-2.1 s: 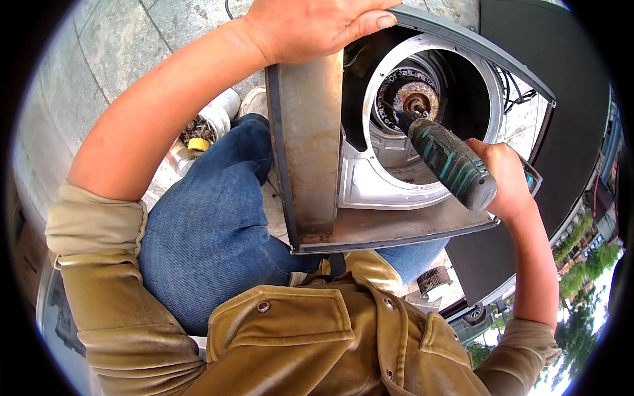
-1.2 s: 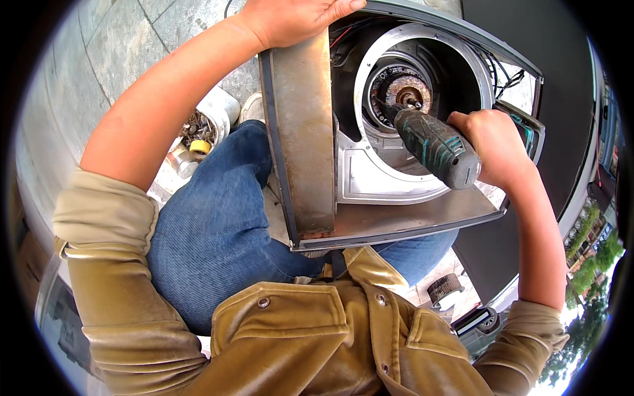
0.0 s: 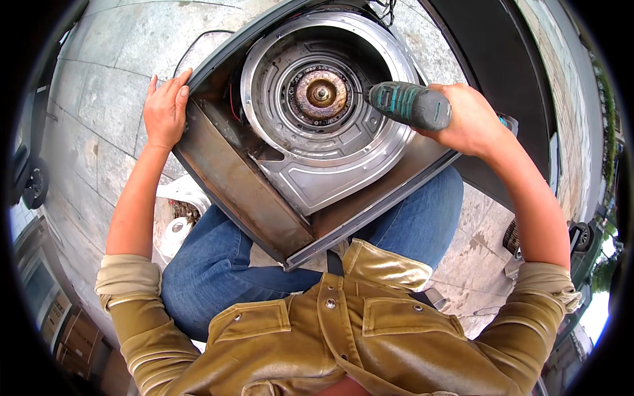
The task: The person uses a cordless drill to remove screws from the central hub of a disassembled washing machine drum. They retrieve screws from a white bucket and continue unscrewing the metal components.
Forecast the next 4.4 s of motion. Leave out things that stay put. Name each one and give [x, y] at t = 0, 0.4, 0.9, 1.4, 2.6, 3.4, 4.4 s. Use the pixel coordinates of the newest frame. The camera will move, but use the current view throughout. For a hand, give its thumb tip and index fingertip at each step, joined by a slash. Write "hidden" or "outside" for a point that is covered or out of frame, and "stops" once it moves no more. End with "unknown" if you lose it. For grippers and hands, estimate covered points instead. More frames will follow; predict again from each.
teal and black cordless drill: [412, 105] [407, 100] [403, 99] [489, 90] [397, 73] [369, 88] [363, 91]
metal appliance housing with round drum: [311, 129] [313, 130] [312, 132] [303, 132] [277, 133] stops
left hand: [185, 86]/[191, 70] [185, 86]/[191, 68] [186, 85]/[191, 68] [184, 88]/[187, 70] [191, 210]/[189, 201] [195, 199]/[195, 199] [180, 203]/[180, 195]
right hand: [421, 128]/[430, 109] [418, 121]/[426, 110] [414, 119]/[424, 111] [479, 118]/[480, 117] [408, 127]/[394, 91] [377, 142]/[361, 101] [368, 152]/[360, 106]

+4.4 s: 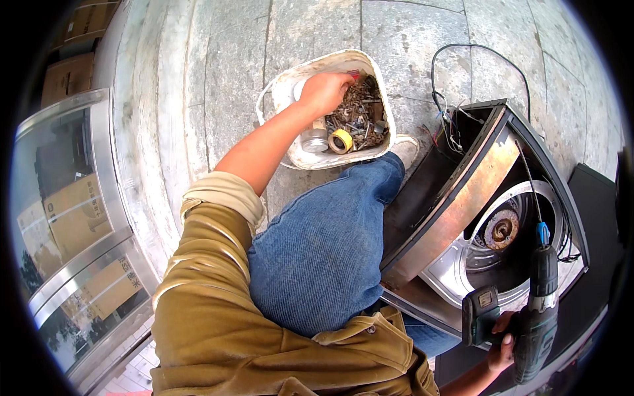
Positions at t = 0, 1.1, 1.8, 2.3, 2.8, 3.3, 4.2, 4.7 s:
teal and black cordless drill: [533, 320] [533, 318] [531, 316] [515, 318] [495, 316] [491, 320] [515, 336] [517, 369]
small metal screw: hidden hidden hidden [365, 90] [422, 141] [425, 146] [481, 165] [521, 241]
left hand: [343, 88]/[351, 83] [357, 135]/[367, 119] [360, 85]/[354, 84] [357, 87]/[360, 87] [415, 137]/[425, 136] [418, 145]/[429, 142] [460, 180]/[484, 153] [532, 31]/[534, 25]
right hand: [504, 337]/[520, 307] [504, 335]/[519, 309] [502, 334]/[513, 309] [487, 342]/[491, 325] [462, 336]/[476, 324] [457, 337]/[470, 329] [480, 342]/[491, 331] [501, 375]/[516, 361]

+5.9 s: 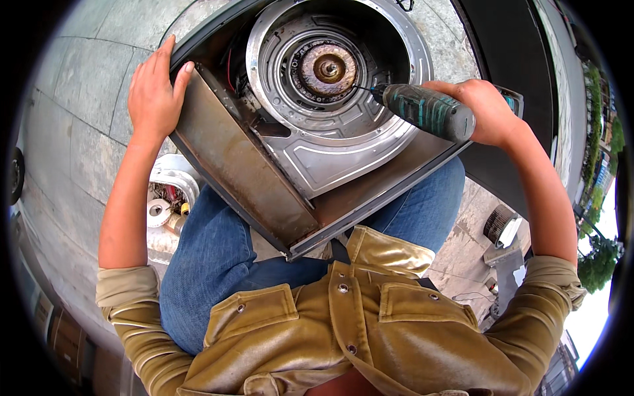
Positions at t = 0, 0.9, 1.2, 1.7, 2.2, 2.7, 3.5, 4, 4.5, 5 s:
teal and black cordless drill: [430, 111] [425, 109] [426, 104] [426, 108] [427, 102] [425, 98] stops
metal appliance housing with round drum: [315, 111] [312, 105] [312, 103] [312, 101] [314, 100] [314, 97] [312, 99] stops
left hand: [189, 63]/[173, 36] [185, 69]/[172, 44] [180, 70]/[174, 46] [174, 67]/[177, 44] [171, 67]/[176, 45] [169, 67]/[176, 46] [166, 67]/[176, 47] [164, 66]/[175, 47] [162, 67]/[174, 48] [159, 68]/[172, 49]
right hand: [448, 123]/[425, 90] [445, 117]/[443, 103] [447, 113]/[443, 99] [447, 111]/[441, 96] [447, 110]/[440, 92] [444, 106]/[440, 88] stops

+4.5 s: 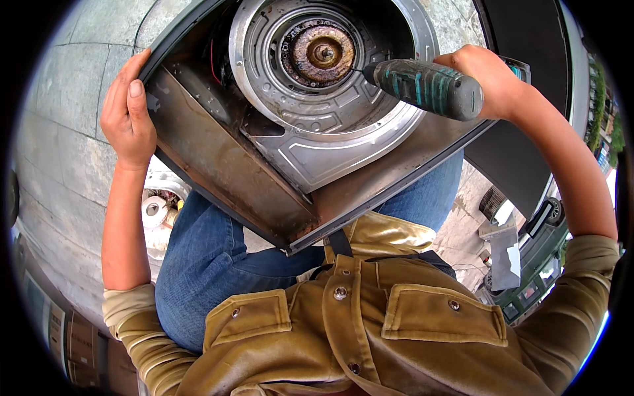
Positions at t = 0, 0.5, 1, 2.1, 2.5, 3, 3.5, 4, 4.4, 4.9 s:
teal and black cordless drill: [429, 88] [429, 90] [428, 89] [425, 95] [420, 101] [422, 105] [424, 105] [430, 106] [430, 110] [420, 117]
left hand: [134, 80]/[146, 52] [131, 81]/[144, 52] [124, 84]/[146, 52] [123, 91]/[143, 57] [120, 96]/[143, 61] [120, 98]/[143, 62] [119, 97]/[143, 62] [120, 98]/[142, 61] [121, 96]/[141, 59] [148, 80]/[153, 50]
right hand: [449, 99]/[444, 79] [449, 101]/[445, 80] [447, 99]/[445, 81] [447, 103]/[446, 88] [444, 109]/[446, 97] [447, 111]/[448, 98] [448, 113]/[447, 97] [451, 118]/[448, 101] [451, 122]/[448, 104] [441, 128]/[439, 112]

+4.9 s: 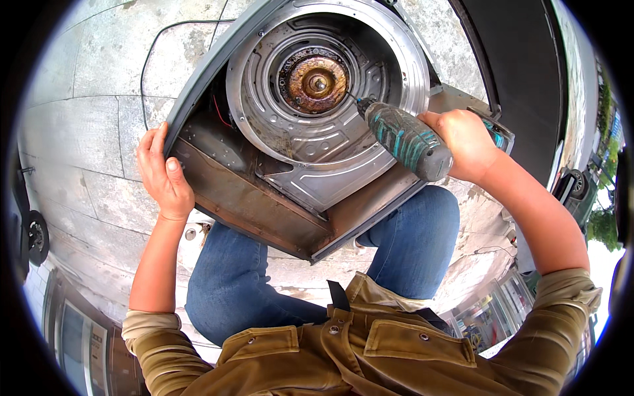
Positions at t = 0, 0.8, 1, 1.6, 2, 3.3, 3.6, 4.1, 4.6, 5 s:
teal and black cordless drill: [409, 141] [383, 135] [374, 126] [368, 123] [371, 120] [368, 118] [368, 119] [377, 119] stops
metal appliance housing with round drum: [307, 124] [339, 96] stops
left hand: [170, 158]/[164, 123] [406, 103]/[382, 66] [392, 105]/[390, 67] [393, 155]/[414, 122] [403, 150]/[423, 123] [402, 145]/[418, 122] [403, 146]/[419, 124] [408, 145]/[424, 127] stops
right hand: [429, 150]/[427, 133] [361, 168]/[373, 158] [339, 167]/[356, 158] [324, 172]/[335, 168] [326, 173]/[333, 167] [324, 170]/[337, 163] [325, 171]/[338, 162] [334, 166]/[343, 160] stops

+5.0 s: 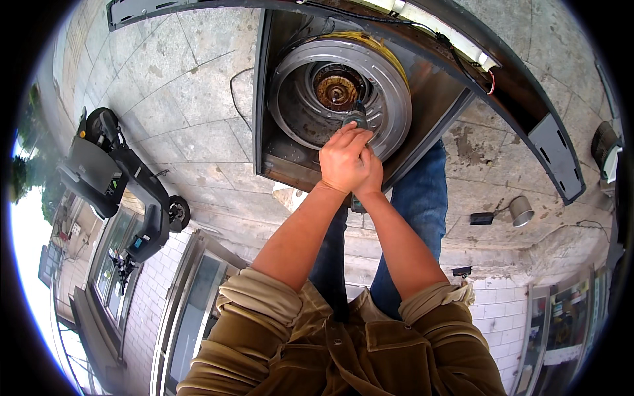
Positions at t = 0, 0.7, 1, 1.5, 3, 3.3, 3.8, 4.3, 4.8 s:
teal and black cordless drill: [357, 123] [355, 130] [352, 135] [354, 128] stops
left hand: [358, 146]/[370, 133] [357, 156]/[368, 142] [354, 164]/[363, 149] [358, 156]/[367, 146] [364, 149]/[373, 140] [363, 147]/[372, 138] [361, 147]/[370, 139] [362, 145]/[371, 137] [353, 148]/[362, 139]

